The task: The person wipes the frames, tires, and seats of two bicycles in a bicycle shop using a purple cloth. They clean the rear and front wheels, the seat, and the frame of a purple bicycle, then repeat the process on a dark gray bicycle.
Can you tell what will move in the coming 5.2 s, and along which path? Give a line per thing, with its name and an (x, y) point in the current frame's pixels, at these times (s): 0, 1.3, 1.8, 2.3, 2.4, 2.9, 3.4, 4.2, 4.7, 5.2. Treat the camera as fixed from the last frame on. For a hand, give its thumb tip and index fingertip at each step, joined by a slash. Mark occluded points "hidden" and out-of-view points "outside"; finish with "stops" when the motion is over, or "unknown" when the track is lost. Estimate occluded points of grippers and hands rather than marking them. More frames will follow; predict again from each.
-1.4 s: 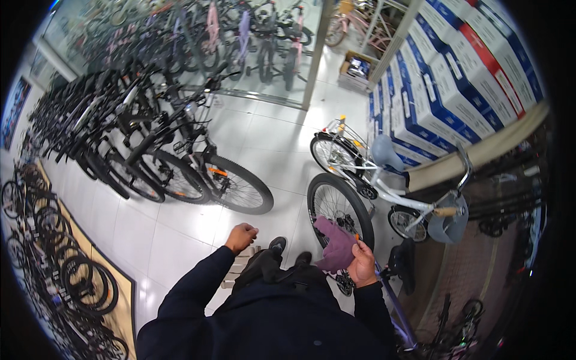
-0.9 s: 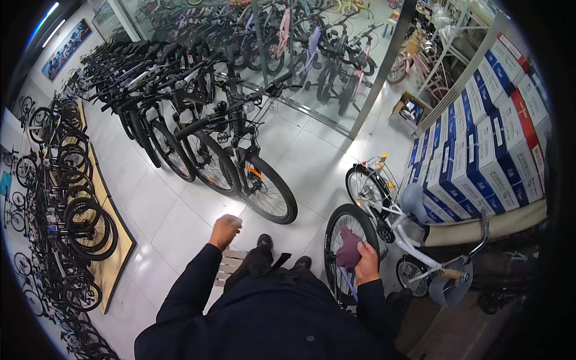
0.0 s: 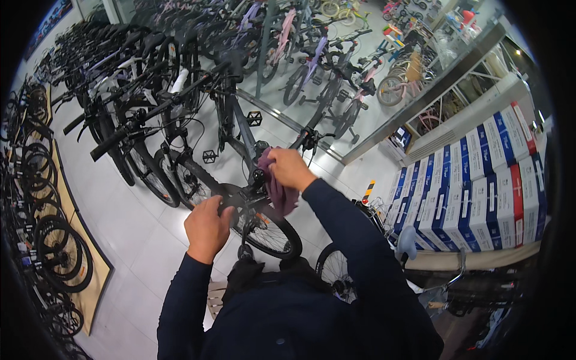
purple cloth: (280, 187) (279, 154) (280, 159) (293, 178) (300, 185) (342, 228) (350, 273) hidden hidden hidden
dark gray mountain bicycle: (248, 148) (245, 146) (244, 147) (256, 155) (260, 158) (276, 181) (284, 215) (281, 251) (294, 293) (302, 315)
left hand: (230, 210)/(220, 200) (227, 229)/(232, 202) (203, 211)/(213, 190) (145, 141)/(137, 121) (143, 142)/(137, 121) (134, 144)/(131, 122) (150, 136)/(144, 118) (245, 152)/(252, 154) (286, 216)/(291, 218) (302, 255)/(306, 253)
right hand: (271, 164)/(272, 159) (274, 154)/(278, 148) (273, 169)/(288, 159) (285, 179)/(302, 176) (293, 185)/(309, 182) (330, 233)/(345, 232) (339, 278)/(352, 275) (324, 339)/(328, 333) outside outside

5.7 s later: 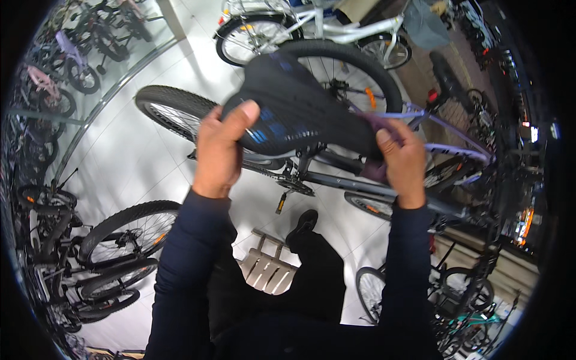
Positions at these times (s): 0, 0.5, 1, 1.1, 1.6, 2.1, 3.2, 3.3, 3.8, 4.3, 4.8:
purple cloth: (375, 148) (376, 143) (332, 171) (286, 180) (265, 123) (237, 107) (239, 121) (238, 119) (238, 107) stops
dark gray mountain bicycle: (337, 166) (317, 167) (323, 161) (323, 161) (323, 161) (319, 154) (319, 154) (319, 154) (320, 136) (314, 130) (316, 131)
left hand: (243, 110)/(251, 99) (266, 151)/(264, 144) (273, 172)/(262, 149) (291, 197)/(283, 170) (275, 141)/(280, 132) (253, 120)/(260, 116) (276, 140)/(277, 116) (278, 139)/(277, 115) (283, 126)/(274, 111) stops
right hand: (374, 130)/(375, 119) (407, 115)/(400, 96) (333, 168)/(331, 160) (293, 172)/(285, 163) (315, 163)/(328, 150) (321, 143)/(335, 137) (321, 141)/(334, 135) (321, 140)/(334, 134) (278, 197)/(286, 203) (270, 189)/(270, 195) (268, 192)/(270, 195)

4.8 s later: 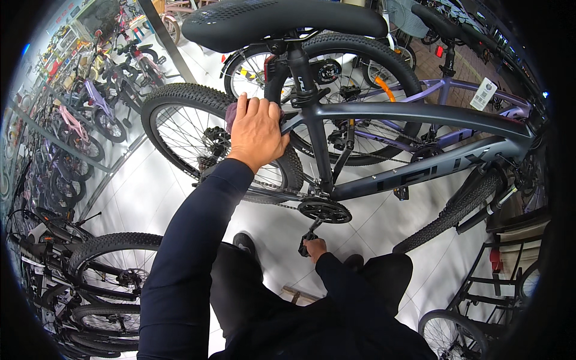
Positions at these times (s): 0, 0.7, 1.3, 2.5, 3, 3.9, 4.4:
purple cloth: (233, 114) (229, 134) (245, 128) (247, 113) (218, 105) (272, 131) (251, 112)
dark gray mountain bicycle: (337, 144) (339, 150) (331, 152) (326, 150) (309, 145) (312, 145) (328, 149)
left hand: (288, 132)/(274, 112) (238, 135)/(222, 125) (203, 128)/(220, 122) (212, 112)/(221, 104) (201, 113)/(205, 106) (193, 112)/(203, 105) (237, 123)/(250, 122)
right hand: (301, 238)/(303, 243) (302, 242)/(309, 250) (253, 132)/(257, 119) (255, 128)/(247, 107) (229, 111)/(221, 96) (282, 133)/(280, 118) (255, 113)/(254, 101)

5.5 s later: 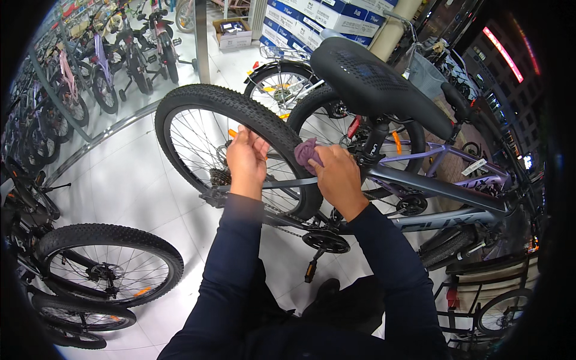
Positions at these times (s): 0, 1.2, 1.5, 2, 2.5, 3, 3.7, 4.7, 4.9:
purple cloth: (307, 153) (295, 154) (264, 129) (169, 118) (163, 123) (285, 163) (292, 152) (228, 101) (272, 111)
dark gray mountain bicycle: (371, 191) (350, 198) (356, 191) (347, 181) (348, 183) (359, 192) (372, 200) (364, 196) (363, 195)
left hand: (240, 127)/(252, 125) (264, 148)/(260, 140) (267, 136)/(245, 120) (176, 118)/(172, 114) (164, 120)/(162, 123) (290, 172)/(286, 158) (294, 156)/(289, 137) (286, 129)/(289, 126) (293, 141)/(299, 136)
right hand: (313, 164)/(319, 157) (388, 155)/(393, 127) (406, 75)/(403, 68) (431, 84)/(418, 73) (431, 81)/(416, 71) (393, 72)/(392, 71) (382, 69)/(387, 70) (384, 71)/(387, 74) (388, 74)/(389, 73)

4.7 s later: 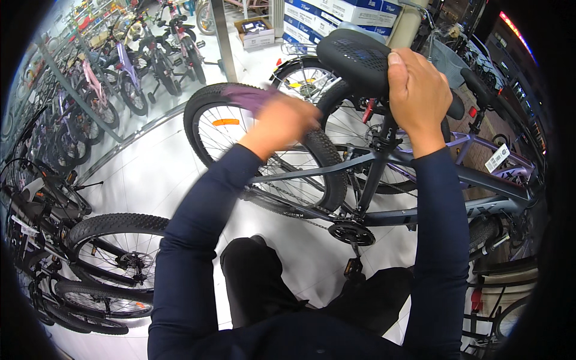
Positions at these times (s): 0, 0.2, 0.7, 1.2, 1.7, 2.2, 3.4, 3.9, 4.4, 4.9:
purple cloth: (250, 97) (293, 104) (235, 79) (266, 90) (256, 90) (270, 90) (243, 70) (312, 117) (226, 72) (307, 114)
left hand: (307, 121)/(310, 118) (315, 132)/(321, 127) (272, 85)/(270, 80) (293, 105)/(298, 99) (298, 115)/(303, 111) (272, 83)/(269, 78) (268, 76)/(267, 74) (319, 143)/(326, 136) (261, 79)/(259, 77) (304, 136)/(314, 127)
right hand: (390, 57)/(396, 60) (394, 59)/(397, 59) (391, 56)/(396, 62) (384, 53)/(395, 57) (383, 56)/(393, 63) (379, 52)/(391, 61) (368, 41)/(378, 49) (373, 47)/(385, 55) (366, 42)/(378, 54) (370, 44)/(383, 56)

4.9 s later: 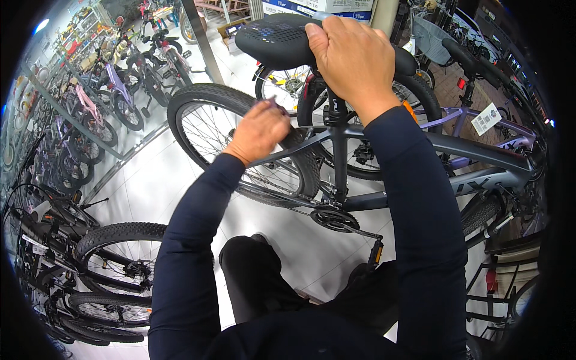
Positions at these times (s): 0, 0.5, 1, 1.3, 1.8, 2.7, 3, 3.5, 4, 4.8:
purple cloth: (276, 109) (219, 87) (229, 87) (216, 79) (254, 94) (235, 89) (239, 94) (252, 166) (296, 171) (254, 123)
dark gray mountain bicycle: (354, 162) (351, 161) (350, 159) (350, 160) (350, 159) (346, 158) (341, 156) (340, 164) (340, 164) (334, 154)
left hand: (277, 131)/(285, 121) (249, 103)/(250, 97) (232, 88)/(231, 84) (244, 91)/(243, 88) (262, 107)/(261, 99) (220, 85)/(221, 80) (263, 117)/(260, 104) (230, 159)/(235, 158) (302, 174)/(298, 173) (269, 128)/(261, 125)
right hand: (310, 28)/(331, 36) (309, 29)/(327, 37) (311, 31)/(330, 39) (303, 26)/(324, 37) (311, 26)/(331, 35) (316, 29)/(331, 37) (314, 26)/(330, 37) (322, 25)/(336, 35) (325, 26)/(342, 33) (339, 26)/(349, 26)

